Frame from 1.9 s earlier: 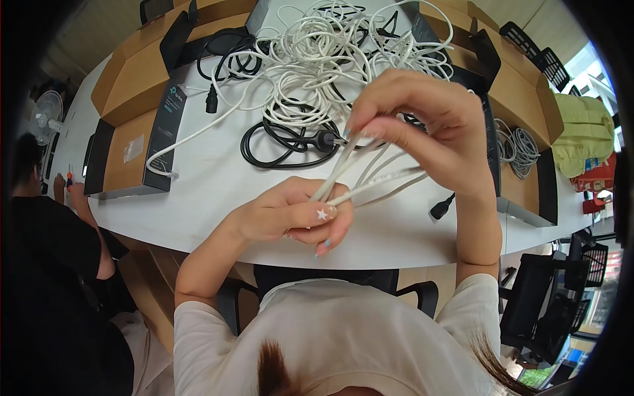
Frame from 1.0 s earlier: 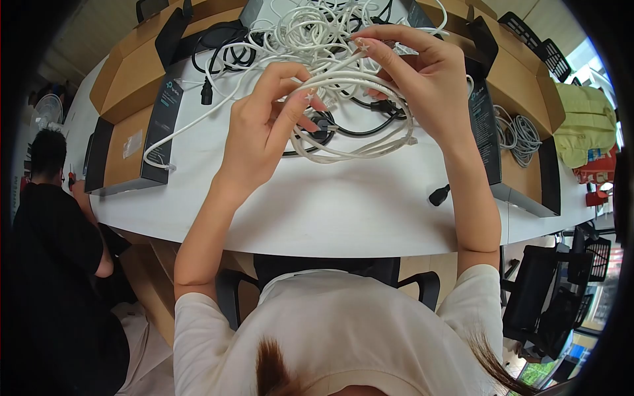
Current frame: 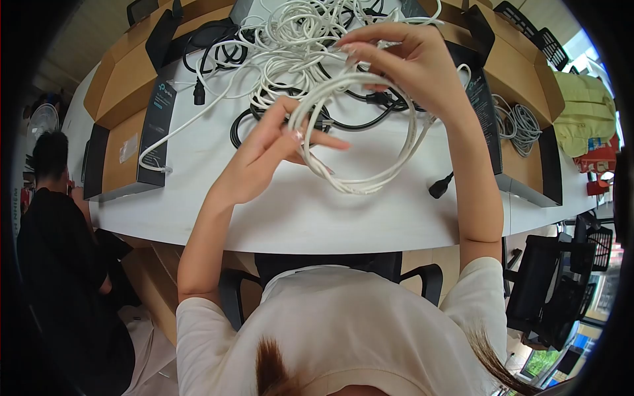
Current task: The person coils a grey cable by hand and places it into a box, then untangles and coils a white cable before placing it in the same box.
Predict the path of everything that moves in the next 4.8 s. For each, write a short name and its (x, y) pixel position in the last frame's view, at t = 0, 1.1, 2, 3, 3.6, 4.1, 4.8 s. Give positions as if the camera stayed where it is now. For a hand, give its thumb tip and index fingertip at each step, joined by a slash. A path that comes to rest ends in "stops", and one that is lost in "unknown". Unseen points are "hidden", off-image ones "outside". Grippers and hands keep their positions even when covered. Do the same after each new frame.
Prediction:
white ethernet cable: (355, 132) (315, 85) (296, 83) (330, 121) (317, 136) (329, 118) (341, 106)
left hand: (298, 126)/(312, 119) (262, 108)/(279, 113) (235, 93)/(271, 79) (290, 118)/(323, 124) (279, 102)/(335, 114) (289, 91)/(341, 106) (248, 112)/(288, 158)
right hand: (355, 50)/(345, 45) (372, 29)/(367, 25) (344, 46)/(342, 47) (346, 67)/(333, 50) (348, 94)/(329, 81) (361, 64)/(350, 48) (421, 9)/(417, 0)

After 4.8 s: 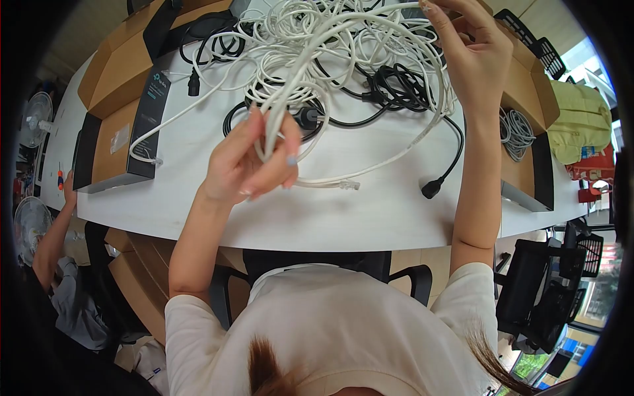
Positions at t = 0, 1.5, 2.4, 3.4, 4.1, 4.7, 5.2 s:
white ethernet cable: (342, 99) (222, 80) (280, 74) (268, 78) (291, 114) (298, 80) (304, 77)
left hand: (245, 101)/(285, 150) (151, 62)/(147, 74) (217, 86)/(248, 73) (225, 95)/(254, 88) (236, 97)/(240, 125) (233, 95)/(276, 84) (264, 106)/(277, 91)
right hand: (427, 9)/(422, 0) (313, 136)/(306, 128) (357, 71)/(357, 69) (295, 127)/(299, 118) (323, 81)/(299, 35) (333, 54)/(339, 69) (368, 29)/(351, 38)

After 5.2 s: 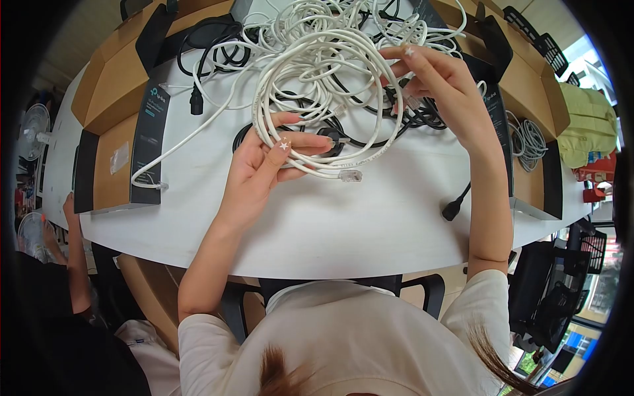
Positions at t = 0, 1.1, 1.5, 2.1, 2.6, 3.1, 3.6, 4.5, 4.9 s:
white ethernet cable: (329, 104) (328, 161) (335, 165) (331, 149) (175, 126) (140, 114) (347, 149) (301, 125) (234, 105)
left hand: (284, 139)/(296, 118) (279, 136)/(302, 113) (296, 147)/(319, 119) (274, 148)/(298, 97) (101, 134)/(96, 113) (103, 87)/(86, 75) (313, 125)/(353, 134) (229, 90)/(272, 73) (196, 67)/(197, 35)
right hand: (405, 52)/(380, 57) (340, 125)/(323, 105) (347, 117)/(340, 102) (442, 35)/(440, 26) (417, 57)/(410, 45) (343, 163)/(349, 155) (452, 54)/(448, 50) (388, 87)/(375, 71) (322, 159)/(334, 159)

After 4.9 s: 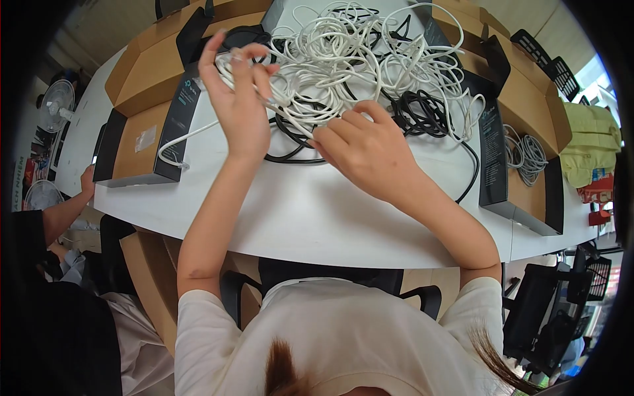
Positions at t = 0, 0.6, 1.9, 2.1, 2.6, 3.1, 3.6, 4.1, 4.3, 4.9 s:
white ethernet cable: (263, 89) (335, 167) (212, 93) (249, 92) (262, 56) (335, 130) (370, 160) (351, 145) (343, 129) (331, 146)
left hand: (240, 57)/(241, 36) (343, 145)/(354, 154) (152, 63)/(161, 40) (172, 53)/(195, 24) (134, 55)/(182, 1) (266, 56)/(347, 48) (356, 103)/(384, 119) (329, 82)/(357, 86) (297, 91)/(338, 59) (303, 68)/(333, 60)
right hand: (326, 140)/(336, 141) (346, 147)/(350, 143) (359, 121)/(350, 118) (371, 88)/(355, 69) (389, 57)/(345, 77) (398, 53)/(371, 67) (358, 98)/(345, 71) (351, 111)/(333, 71) (364, 94)/(346, 62) (347, 108)/(323, 87)

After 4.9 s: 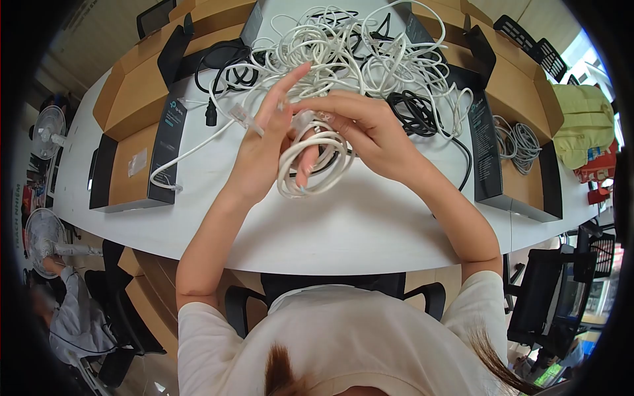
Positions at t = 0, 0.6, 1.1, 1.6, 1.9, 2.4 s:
white ethernet cable: (315, 163) (333, 118) (327, 137) (415, 60) (475, 10) (442, 32)
left hand: (276, 91)/(311, 74) (274, 112)/(304, 97) (291, 108)/(312, 89) (321, 167)/(320, 117) (288, 149)/(293, 121) (265, 140)/(300, 145)
right hand: (328, 123)/(302, 104) (342, 93)/(328, 67) (332, 115)/(317, 76) (429, 36)/(428, 18) (498, 6)/(502, 7) (453, 25)/(457, 28)

